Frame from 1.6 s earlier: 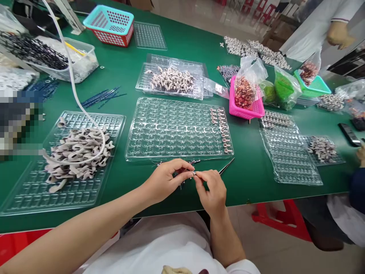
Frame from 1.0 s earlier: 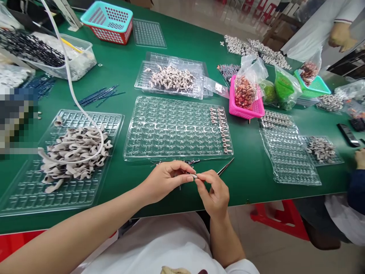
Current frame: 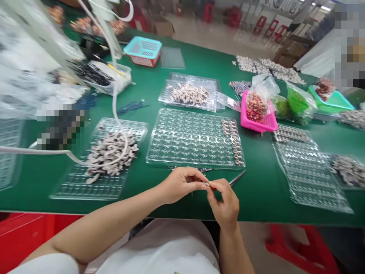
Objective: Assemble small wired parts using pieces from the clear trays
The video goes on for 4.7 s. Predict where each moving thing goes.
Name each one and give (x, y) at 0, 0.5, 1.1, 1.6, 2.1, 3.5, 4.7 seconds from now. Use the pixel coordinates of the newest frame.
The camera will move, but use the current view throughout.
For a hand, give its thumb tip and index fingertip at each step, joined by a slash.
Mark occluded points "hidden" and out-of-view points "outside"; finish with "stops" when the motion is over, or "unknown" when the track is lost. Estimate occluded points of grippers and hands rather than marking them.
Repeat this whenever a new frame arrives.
curved beige plastic shell: (207, 184) (148, 155) hidden hidden hidden hidden hidden
left hand: (209, 188)/(209, 185) (147, 156)/(147, 154) (211, 138)/(212, 137) (231, 133)/(226, 133) (217, 163)/(218, 157) (196, 167)/(196, 175) (203, 181)/(199, 187)

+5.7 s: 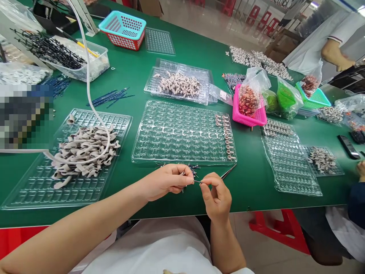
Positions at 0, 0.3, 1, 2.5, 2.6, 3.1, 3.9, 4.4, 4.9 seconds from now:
curved beige plastic shell: hidden hidden (184, 173) (188, 177) (188, 177) (192, 178) (197, 178) stops
left hand: (195, 179)/(188, 183) (196, 183)/(189, 185) (189, 175)/(187, 178) (188, 177)/(197, 165) (187, 178)/(197, 165) (184, 179)/(199, 167) (195, 178)/(198, 176) (194, 179)/(199, 179) (194, 181)/(199, 180)
right hand: (204, 185)/(202, 185) (204, 186)/(203, 185) (208, 182)/(207, 181) (198, 182)/(196, 183) (197, 183)/(196, 182) (196, 185)/(192, 180) (203, 183)/(203, 179) stops

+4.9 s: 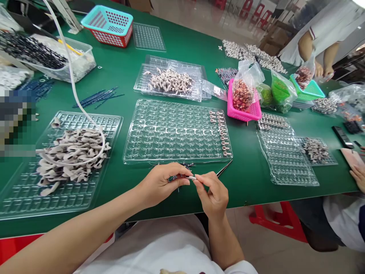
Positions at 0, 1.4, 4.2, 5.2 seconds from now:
curved beige plastic shell: (213, 120) (213, 120) (186, 157) (184, 161)
left hand: (188, 180)/(193, 179) (186, 176)/(188, 175) (183, 153)/(183, 156) (187, 161)/(188, 162)

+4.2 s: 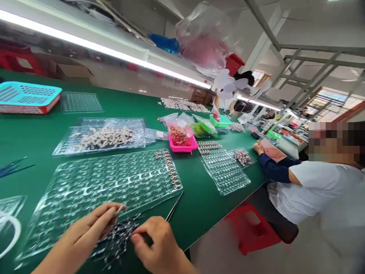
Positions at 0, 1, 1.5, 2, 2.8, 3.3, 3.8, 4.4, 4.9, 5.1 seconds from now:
curved beige plastic shell: (123, 208) (125, 213) (123, 216) hidden hidden hidden (115, 229) (116, 230) (125, 221) (127, 217)
thin dark wired component: hidden (139, 226) (140, 225) (135, 227) (135, 227) (135, 227) (137, 227) (137, 229) (145, 217) (145, 217)
left hand: (118, 205)/(123, 209) (126, 212)/(130, 213) (125, 214)/(128, 215) (129, 222)/(132, 227) (131, 222)/(128, 233) (132, 223)/(128, 234) (131, 225)/(127, 236) (131, 228)/(127, 239) (131, 217)/(138, 216) (132, 214)/(133, 218)
right hand: (136, 237)/(136, 236) (146, 226)/(142, 230) (149, 225)/(143, 229) (144, 229)/(138, 225) (143, 231)/(137, 227) (144, 231)/(139, 227) (147, 229)/(142, 228) (147, 229)/(143, 230) (154, 221)/(152, 221) (154, 222)/(152, 221)

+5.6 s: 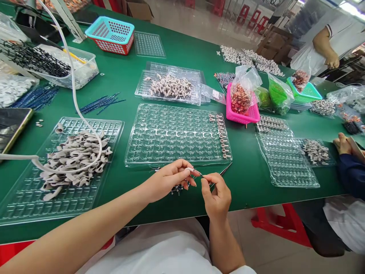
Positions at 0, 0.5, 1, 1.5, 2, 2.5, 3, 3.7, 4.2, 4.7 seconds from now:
curved beige plastic shell: (189, 170) (192, 171) (193, 176) (195, 178) (196, 179) (195, 179) (196, 179) (118, 148) hidden hidden
left hand: (193, 170)/(192, 172) (192, 173)/(196, 171) (193, 177)/(198, 174) (195, 179)/(199, 176) (193, 181)/(200, 179) (193, 180)/(199, 179) (194, 180)/(199, 176) (114, 152)/(118, 148) (119, 126)/(120, 119) (215, 120)/(212, 117)
right hand: (205, 181)/(203, 181) (202, 181)/(199, 181) (200, 181)/(197, 178) (200, 184)/(199, 180) (201, 185)/(200, 181) (200, 185)/(199, 182) (200, 186)/(202, 180) (202, 186)/(201, 182) (201, 188)/(198, 187) (201, 188)/(199, 188)

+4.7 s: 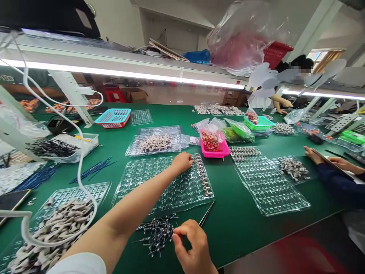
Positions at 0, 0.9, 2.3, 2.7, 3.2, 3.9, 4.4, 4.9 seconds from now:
curved beige plastic shell: (192, 161) (188, 164) (155, 214) (154, 216) hidden hidden (151, 223) (152, 225)
thin dark wired component: hidden hidden (178, 230) (181, 222) (170, 238) (167, 229) (170, 229) (171, 230)
left hand: (193, 161)/(191, 158) (189, 165)/(186, 168) (161, 215)/(162, 215) (158, 218)/(165, 221) (166, 234)/(164, 242) (165, 223)/(162, 236) (165, 227)/(163, 234) (165, 231)/(162, 238)
right hand: (178, 235)/(176, 236) (175, 236)/(173, 234) (178, 235)/(181, 238) (186, 231)/(185, 236) (175, 240)/(172, 243) (175, 236)/(171, 231) (177, 234)/(176, 236) (178, 234)/(177, 239)

